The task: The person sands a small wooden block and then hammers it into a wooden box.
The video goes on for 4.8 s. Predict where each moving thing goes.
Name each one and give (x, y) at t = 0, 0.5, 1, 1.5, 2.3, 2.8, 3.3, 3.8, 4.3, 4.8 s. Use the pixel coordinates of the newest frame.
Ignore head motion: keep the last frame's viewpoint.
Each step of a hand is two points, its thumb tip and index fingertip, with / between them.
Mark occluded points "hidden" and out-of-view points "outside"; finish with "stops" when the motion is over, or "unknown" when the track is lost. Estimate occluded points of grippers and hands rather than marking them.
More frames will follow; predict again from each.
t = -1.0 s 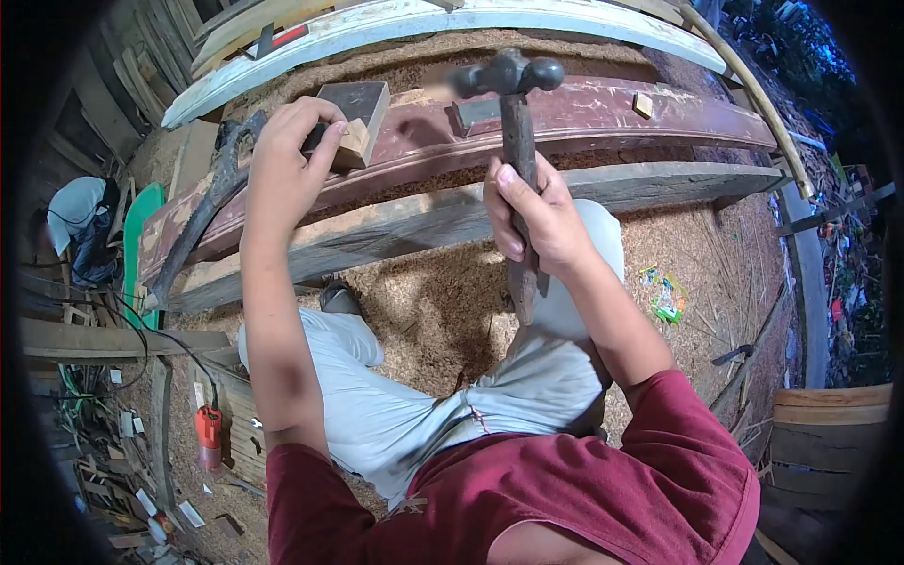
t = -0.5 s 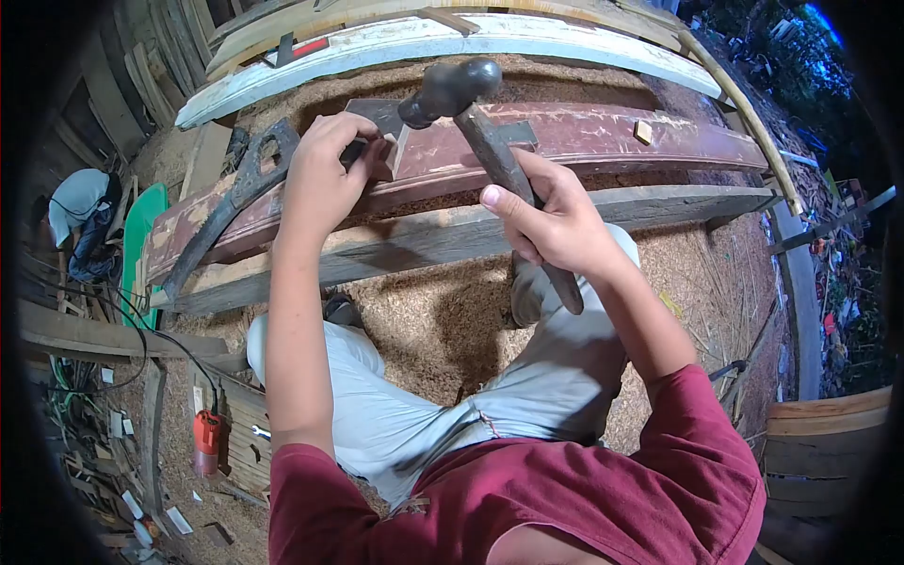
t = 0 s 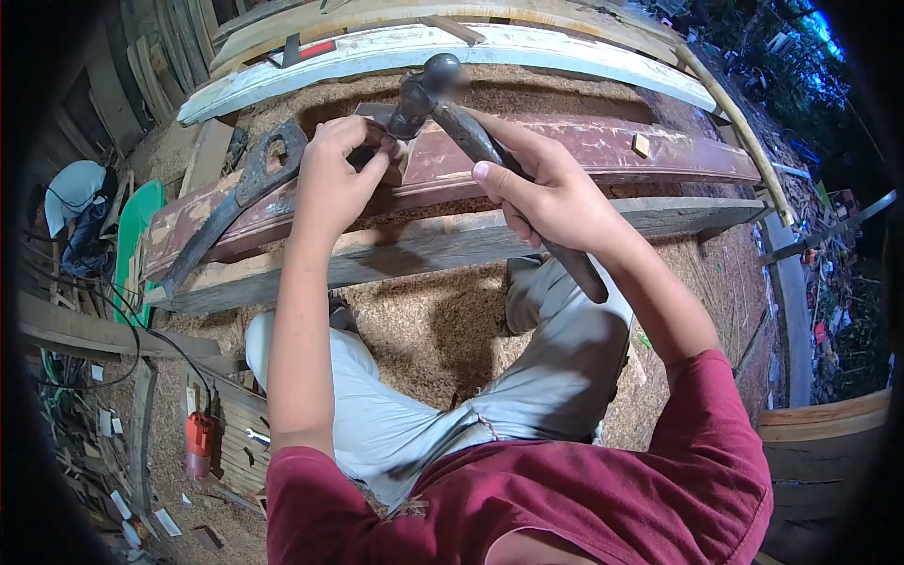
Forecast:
left hand: (378, 151)/(378, 135) (380, 151)/(378, 139) (385, 153)/(380, 147) (381, 156)/(381, 145) (380, 154)/(377, 147) (382, 154)/(380, 146) (384, 154)/(383, 146) (382, 155)/(373, 147) (378, 159)/(358, 123) (381, 159)/(357, 129)

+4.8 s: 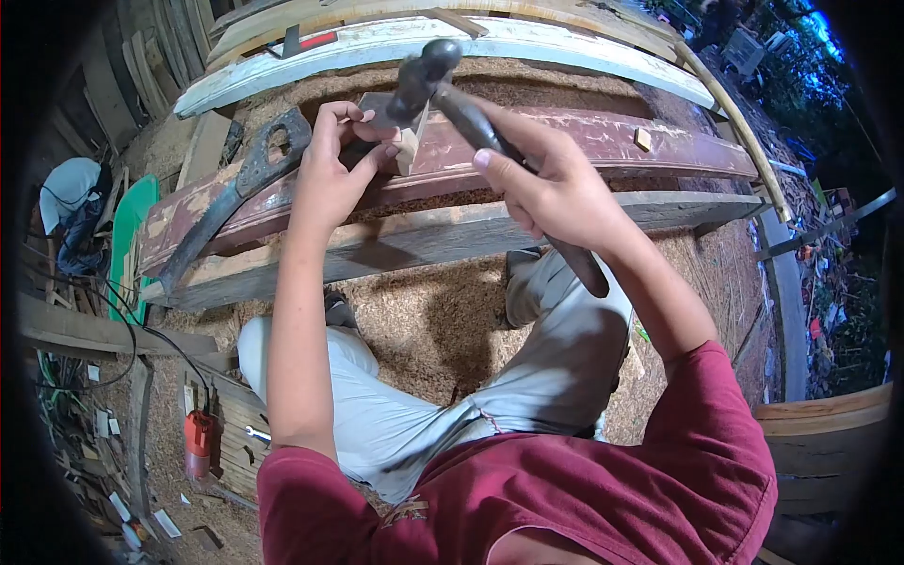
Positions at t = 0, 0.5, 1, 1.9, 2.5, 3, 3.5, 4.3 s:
ball-peen hammer: (477, 131) (492, 105) (470, 142) (492, 110) (479, 134) (477, 122) (472, 137) (467, 146)
right hand: (483, 166)/(465, 118) (490, 142)/(476, 81) (477, 164)/(462, 106) (492, 149)/(480, 90) (481, 162)/(467, 115) (478, 157)/(468, 100) (482, 157)/(462, 97) (474, 165)/(459, 115)

